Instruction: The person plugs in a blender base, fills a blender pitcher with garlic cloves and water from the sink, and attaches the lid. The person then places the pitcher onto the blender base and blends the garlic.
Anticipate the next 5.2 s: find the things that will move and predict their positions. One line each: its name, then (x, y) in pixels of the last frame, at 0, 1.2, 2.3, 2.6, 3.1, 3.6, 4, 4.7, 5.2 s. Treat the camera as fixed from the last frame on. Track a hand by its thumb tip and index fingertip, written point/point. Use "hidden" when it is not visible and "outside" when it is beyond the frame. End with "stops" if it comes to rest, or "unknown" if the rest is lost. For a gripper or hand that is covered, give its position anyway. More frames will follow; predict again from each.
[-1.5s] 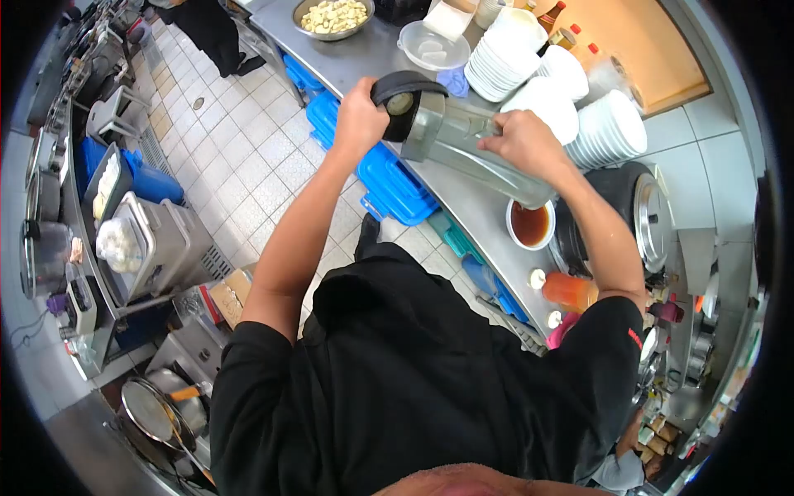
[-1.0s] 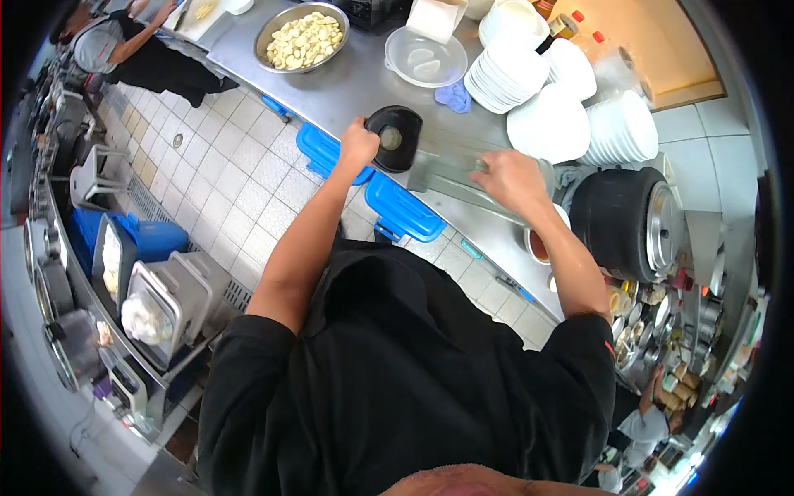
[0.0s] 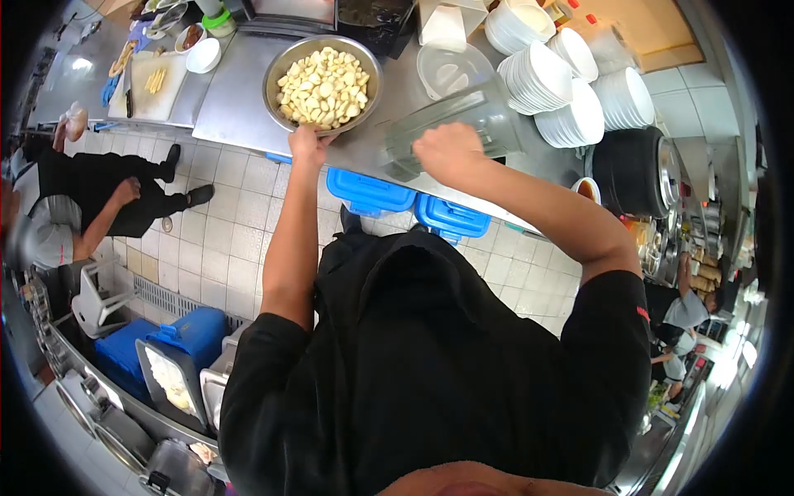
clear blender pitcher: (449, 124) (445, 102) stops
steel colander: (323, 86) outside (478, 11) (471, 22) (473, 34) (466, 13) (498, 12) (540, 189) (532, 188)
peeled garlic cloves: (323, 88) outside (478, 18) (471, 31) (464, 50) (453, 64) (446, 93) stops
left hand: (317, 125)/(319, 119) (356, 57)/(350, 41) outside outside outside outside (431, 14)/(438, 15) (432, 154)/(428, 144) (440, 127)/(438, 144)
right hand: (434, 155)/(434, 158) (516, 68)/(511, 61) (529, 56)/(533, 42) (529, 57)/(538, 43) (522, 69)/(535, 55) (528, 68)/(542, 56) (551, 69)/(566, 61) (544, 231)/(544, 225) (537, 220)/(525, 220)

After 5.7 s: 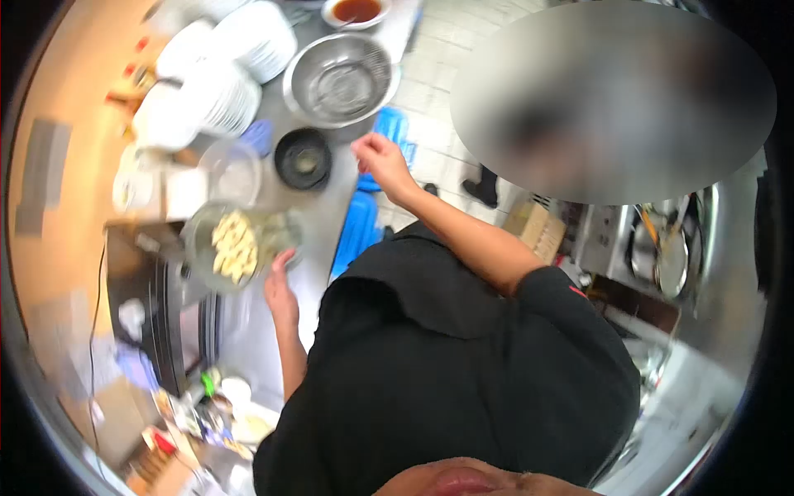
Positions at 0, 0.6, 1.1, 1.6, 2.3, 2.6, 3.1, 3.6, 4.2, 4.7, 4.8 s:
clear blender pitcher: (238, 244) (269, 237) (395, 203) (539, 226) (561, 353) (567, 355) (550, 363) (511, 365) (484, 359) (481, 356) (483, 353)
steel colander: (339, 81) (339, 81) (339, 81) (324, 71) (353, 45) (445, 85) (542, 271) (570, 288) (510, 288) (519, 287) (519, 290)
peeled garlic cloves: (234, 246) (254, 237) (402, 211) (537, 233) (561, 352) (567, 354) (547, 362) (509, 364) (483, 355) stops
left hand: (274, 263)/(292, 257) (206, 263)/(223, 238) (265, 170)/(266, 167) (278, 92)/(269, 105) (287, 64)/(279, 70) (366, 91)/(362, 99) (525, 247)/(520, 242) (561, 277)/(557, 270) (495, 272)/(491, 269) stops
right hand: (347, 148)/(347, 149) (279, 258)/(307, 259) (452, 237)/(452, 256) (542, 268)/(524, 280) (558, 375)/(540, 377) (565, 376)/(551, 378) (550, 383)/(538, 387) (518, 383)/(506, 383) (495, 374)/(489, 371) (488, 370)/(486, 370) (489, 369)/(486, 370)

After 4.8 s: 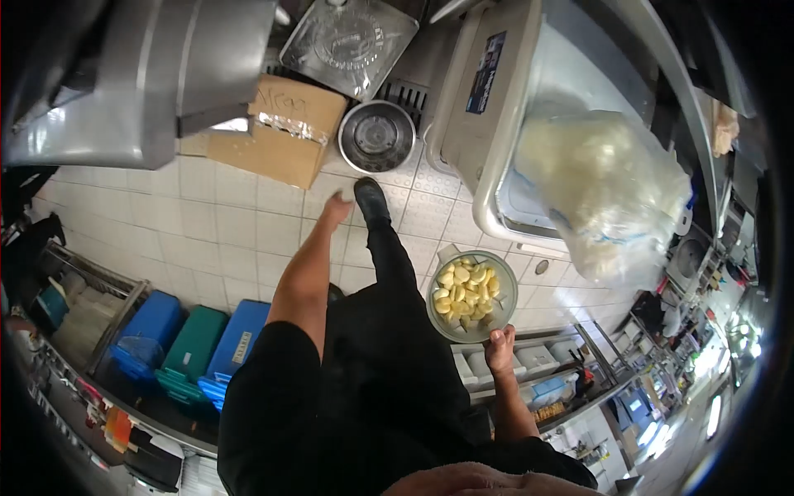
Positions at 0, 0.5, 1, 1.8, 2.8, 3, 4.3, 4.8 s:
clear blender pitcher: (469, 295) (468, 290) (464, 292) (362, 413) (37, 367) hidden hidden hidden
peeled garlic cloves: (466, 291) (463, 285) (464, 288) (366, 416) (37, 367) hidden hidden hidden
square metal oil tin: (349, 42) (348, 42) (359, 17) hidden hidden hidden hidden hidden
left hand: (352, 200)/(336, 184) (374, 85)/(376, 86) (352, 128)/(352, 138) (249, 386)/(248, 380) (47, 388)/(42, 366) unknown
right hand: (488, 333)/(488, 336) (490, 328)/(489, 326) (490, 335)/(487, 339) (438, 456)/(423, 437) unknown

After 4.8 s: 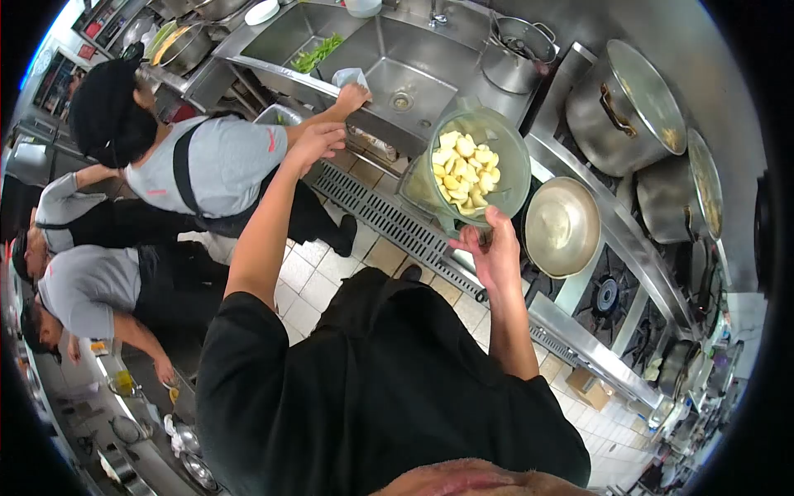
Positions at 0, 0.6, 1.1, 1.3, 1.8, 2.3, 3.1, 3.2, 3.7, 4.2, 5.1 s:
clear blender pitcher: (469, 169) (434, 42) (420, 39) (419, 42) (420, 43) (419, 43) (419, 40) (419, 41) (418, 43) (418, 44) (423, 38)
peeled garlic cloves: (465, 171) (428, 45) (418, 41) (418, 43) (419, 44) (419, 44) (418, 42) (418, 43) (417, 45) (418, 46) (423, 39)
left hand: (342, 132)/(344, 129) (411, 20)/(412, 20) (444, 31)/(450, 27) (441, 29)/(448, 23) (441, 20)/(448, 16) stops
right hand: (491, 208)/(475, 217) (441, 59)/(437, 70) (427, 48)/(421, 59) (425, 50)/(421, 60) (423, 49)/(420, 61) (422, 50)/(419, 61) (420, 49)/(418, 59) (420, 50)/(418, 60) (418, 51)/(415, 61) (419, 52)/(415, 63) (424, 47)/(420, 56)

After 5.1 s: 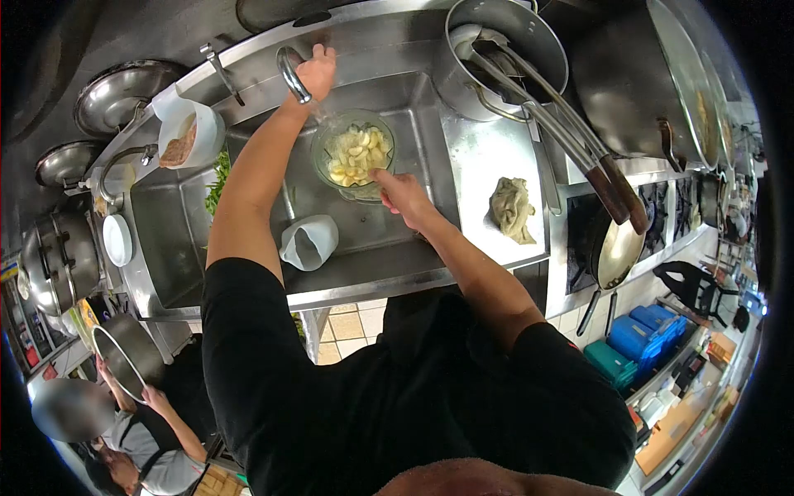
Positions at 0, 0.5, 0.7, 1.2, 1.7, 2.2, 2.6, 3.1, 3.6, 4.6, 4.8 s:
clear blender pitcher: (355, 154) (356, 149) (357, 151) (366, 158) (449, 253) (607, 394) (627, 435) (624, 420) (638, 409) (672, 384) (675, 378)
peeled garlic cloves: (356, 155) (359, 150) (361, 153) (369, 159) (455, 256) (605, 395) (625, 436) (624, 420) (638, 411) (671, 386) (674, 381)
left hand: (324, 67)/(327, 55) (328, 66)/(326, 56) (328, 63)/(328, 55) (323, 68)/(325, 59) (322, 77)/(335, 47) (338, 182)/(334, 156) (468, 281)/(474, 263) (650, 327)/(656, 323) (646, 333)/(648, 328) (681, 366)/(682, 370) (678, 371)/(677, 374)
right hand: (373, 173)/(385, 195) (372, 168)/(386, 193) (374, 170)/(388, 196) (384, 182)/(393, 208) (472, 290)/(465, 303) (597, 408)/(572, 415) (614, 449)/(600, 449) (614, 435)/(609, 429) (633, 420)/(630, 414) (671, 391)/(669, 386) (675, 384)/(673, 380)

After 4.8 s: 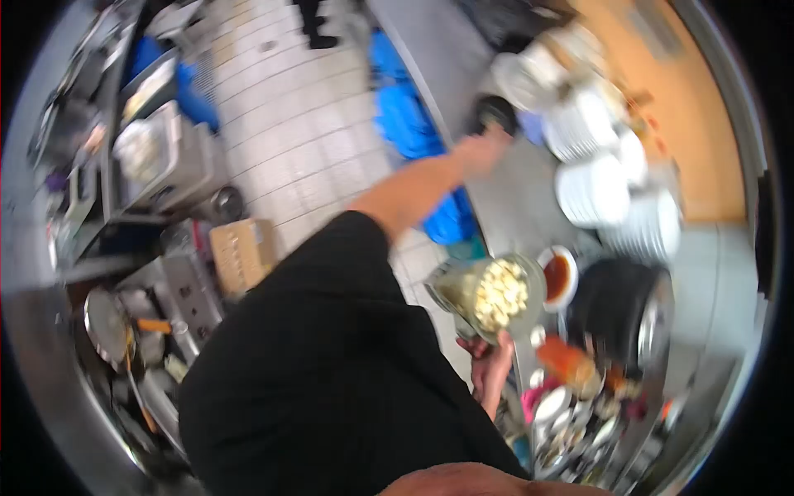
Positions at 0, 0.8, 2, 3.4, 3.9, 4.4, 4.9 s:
clear blender pitcher: (489, 294) (290, 50) (38, 120) (34, 182) stops
black blender lid: (495, 117) (188, 72) (124, 167) (223, 114) (220, 107) (174, 135) (166, 135)
peeled garlic cloves: (500, 294) (296, 41) (34, 119) (30, 184) (33, 193) stops
left hand: (490, 154)/(501, 141) (183, 76)/(191, 86) (133, 157)/(135, 167) (216, 103)/(226, 99) (212, 96)/(221, 90) (171, 119)/(179, 116) (163, 121)/(171, 118)
right hand: (501, 333)/(487, 324) (315, 42)/(310, 65) (36, 96)/(45, 97) (20, 176)/(25, 170) (22, 187)/(28, 182) (22, 189)/(28, 183) (23, 182)/(29, 181)

